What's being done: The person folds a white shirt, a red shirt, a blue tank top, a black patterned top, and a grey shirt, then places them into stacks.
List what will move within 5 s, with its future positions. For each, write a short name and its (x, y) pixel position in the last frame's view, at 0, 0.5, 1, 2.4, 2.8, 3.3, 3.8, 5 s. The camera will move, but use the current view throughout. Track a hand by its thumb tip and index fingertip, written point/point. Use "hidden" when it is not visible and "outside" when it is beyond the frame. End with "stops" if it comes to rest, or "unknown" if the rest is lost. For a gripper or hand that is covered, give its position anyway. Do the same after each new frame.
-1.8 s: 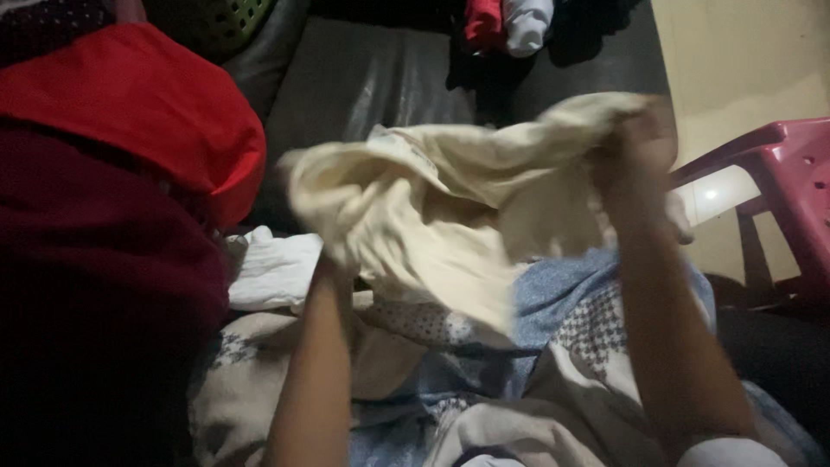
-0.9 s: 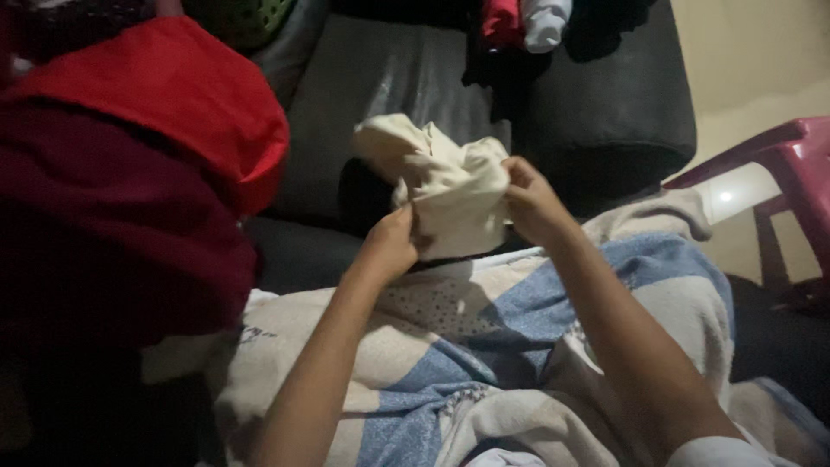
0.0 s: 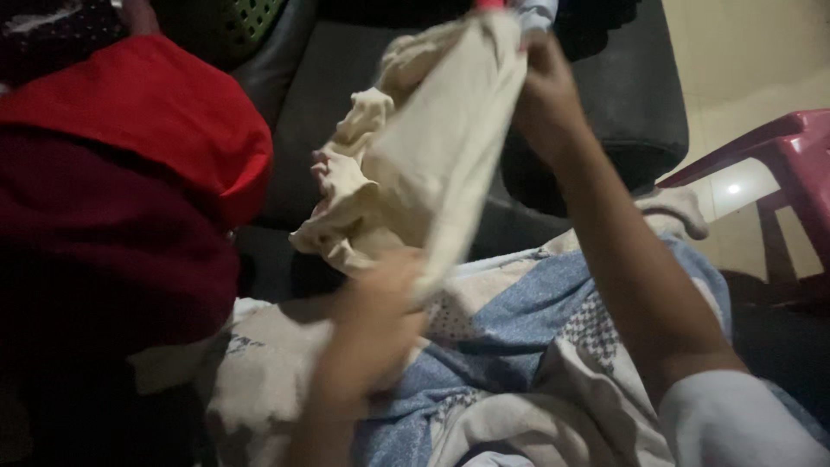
cream shirt: (421, 162) (412, 190) (419, 186) (484, 248) (487, 225) (507, 240) (518, 281) (517, 254)
left hand: (412, 306)/(426, 266) (406, 303)/(410, 271) (434, 299)/(431, 286) (565, 429)/(569, 418) (415, 315)/(425, 321) (484, 243)/(454, 235) (420, 237)/(413, 225) (389, 183)/(343, 136)
right hand: (505, 60)/(506, 44) (482, 312)/(475, 292) (531, 266)/(528, 247) (461, 285)/(462, 259) (485, 252)/(487, 227) (498, 248)/(501, 227) (511, 256)/(513, 236) (528, 230)/(534, 214)

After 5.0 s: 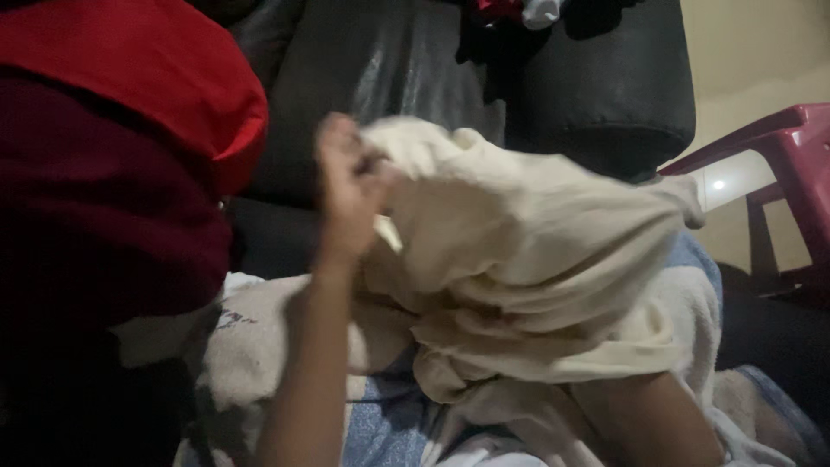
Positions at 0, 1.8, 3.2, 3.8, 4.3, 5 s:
cream shirt: (519, 253) (414, 67) (449, 190) (433, 69) (438, 209) (445, 215)
left hand: (391, 171)/(344, 117) (90, 55)/(119, 11) (302, 233)/(306, 225) outside (299, 259)/(290, 230) (372, 221)/(375, 205)
right hand: (528, 228)/(535, 212) (656, 25)/(661, 17) (617, 204)/(614, 196) (648, 89)/(654, 83) (625, 215)/(636, 198) (422, 212)/(420, 199)

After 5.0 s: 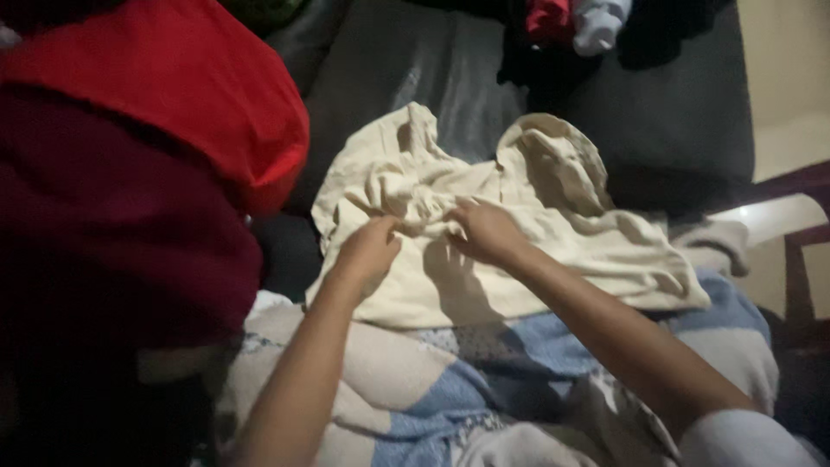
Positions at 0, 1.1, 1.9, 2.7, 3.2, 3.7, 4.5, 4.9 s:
cream shirt: (473, 240) (464, 241) (483, 251) (486, 251) (471, 177) (457, 183) (452, 193) (445, 206)
left hand: (400, 243)/(402, 226) (379, 293)/(378, 275) (395, 256)/(382, 252) (388, 217)/(370, 186) (504, 251)/(514, 232) (491, 330)/(515, 301) (466, 311)/(450, 274) (450, 336)/(458, 289)
right hand: (449, 234)/(448, 220) (402, 160)/(392, 143) (565, 167)/(556, 160) (550, 255)/(567, 234) (523, 279)/(516, 241) (505, 286)/(494, 279) (451, 312)/(452, 285) (505, 253)/(526, 233)

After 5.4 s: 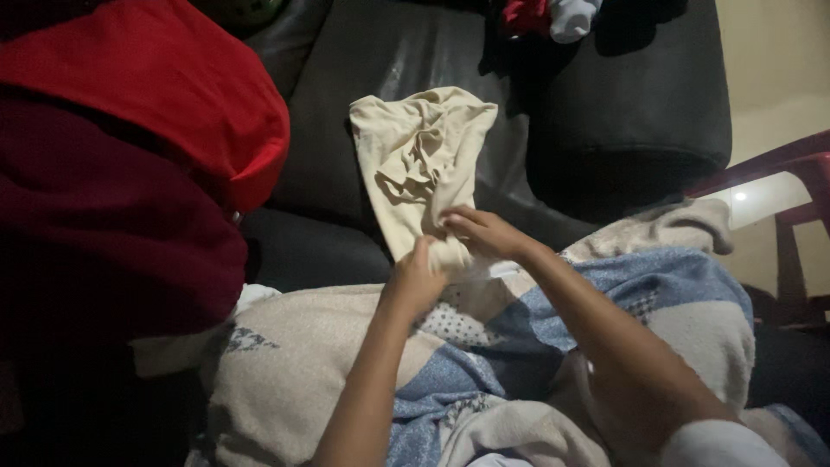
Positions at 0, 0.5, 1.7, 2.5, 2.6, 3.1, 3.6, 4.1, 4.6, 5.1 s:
cream shirt: (421, 169) (421, 157) (430, 145) (380, 151) (375, 147) outside outside stops
white ribbed sleeveless top: (195, 340) (195, 340) (195, 340) (195, 340) (195, 340) (195, 340) (195, 340) (195, 340) (227, 297) (457, 297)
left hand: (446, 271)/(435, 243) (437, 230)/(411, 205) (421, 129)/(414, 137) (388, 171)/(357, 176) (381, 168)/(357, 165) (385, 161)/(386, 158) (378, 158)/(377, 155) (300, 279)/(288, 259) (238, 295)/(223, 282) (413, 269)/(436, 275)
right hand: (453, 235)/(442, 218) (439, 238)/(433, 201) (434, 143)/(445, 118) (415, 179)/(433, 153) (409, 185)/(427, 156) (408, 22)/(441, 11) (402, 98)/(415, 84) (355, 255)/(347, 234) (287, 269)/(270, 248) (552, 203)/(534, 210)

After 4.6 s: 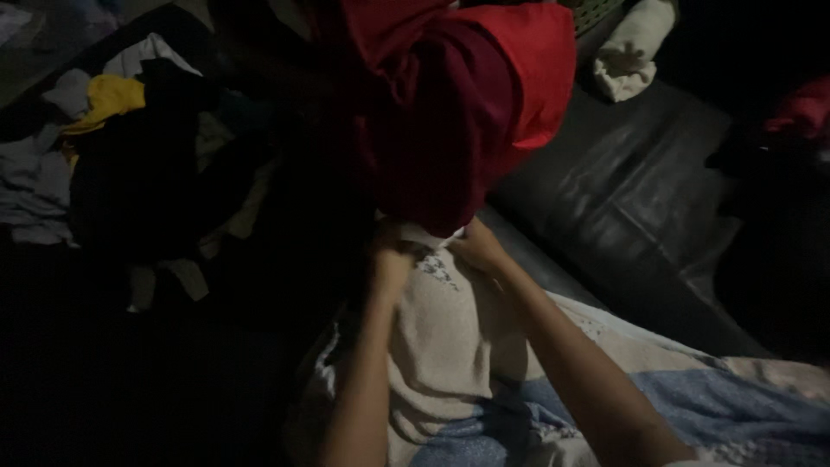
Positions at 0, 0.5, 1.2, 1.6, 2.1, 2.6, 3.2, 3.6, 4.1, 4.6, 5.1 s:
white ribbed sleeveless top: (425, 235) (641, 323) (687, 324) (714, 318) (712, 334) (720, 342) (753, 312) (734, 241) outside (659, 280) (646, 271)
left hand: (409, 241)/(401, 226) (579, 289)/(589, 306) (590, 331)/(612, 319) (553, 264)/(567, 266) (491, 239)/(493, 254) (609, 326)/(627, 289) (506, 259)/(518, 253) (519, 128)/(539, 122) (531, 205)/(553, 164) (463, 285)/(470, 280) (461, 265)/(467, 260)
right hand: (456, 241)/(450, 219) (732, 301)/(706, 300) (712, 340)/(677, 345) (768, 363)/(743, 354) outside (762, 354)/(806, 300) outside outside outside (823, 437)/(809, 418) (757, 445)/(735, 422)

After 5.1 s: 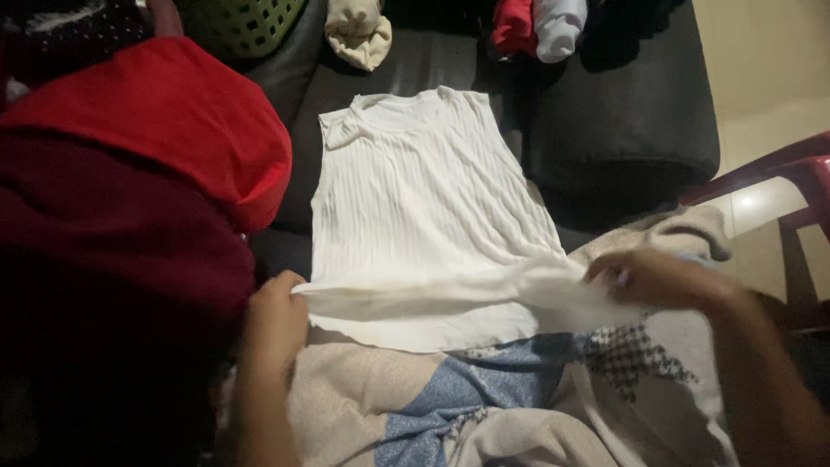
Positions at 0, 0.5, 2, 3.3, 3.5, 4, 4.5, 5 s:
white ribbed sleeveless top: (428, 227) (454, 189) (470, 176) (473, 180) (470, 178) (464, 189) (457, 180) (450, 175)
left hand: (292, 295)/(300, 284) (534, 267)/(545, 262) (471, 277)/(478, 256) (472, 242)/(469, 217) (467, 230)/(464, 222) (466, 233)/(464, 200) (480, 208)/(479, 175) (458, 173)/(452, 150)
right hand: (610, 301)/(591, 289) (522, 365)/(499, 352) (488, 256)/(484, 261) (477, 228)/(476, 224) (471, 226)/(469, 211) (483, 219)/(470, 194) (476, 207)/(473, 175) (475, 196)/(477, 159)

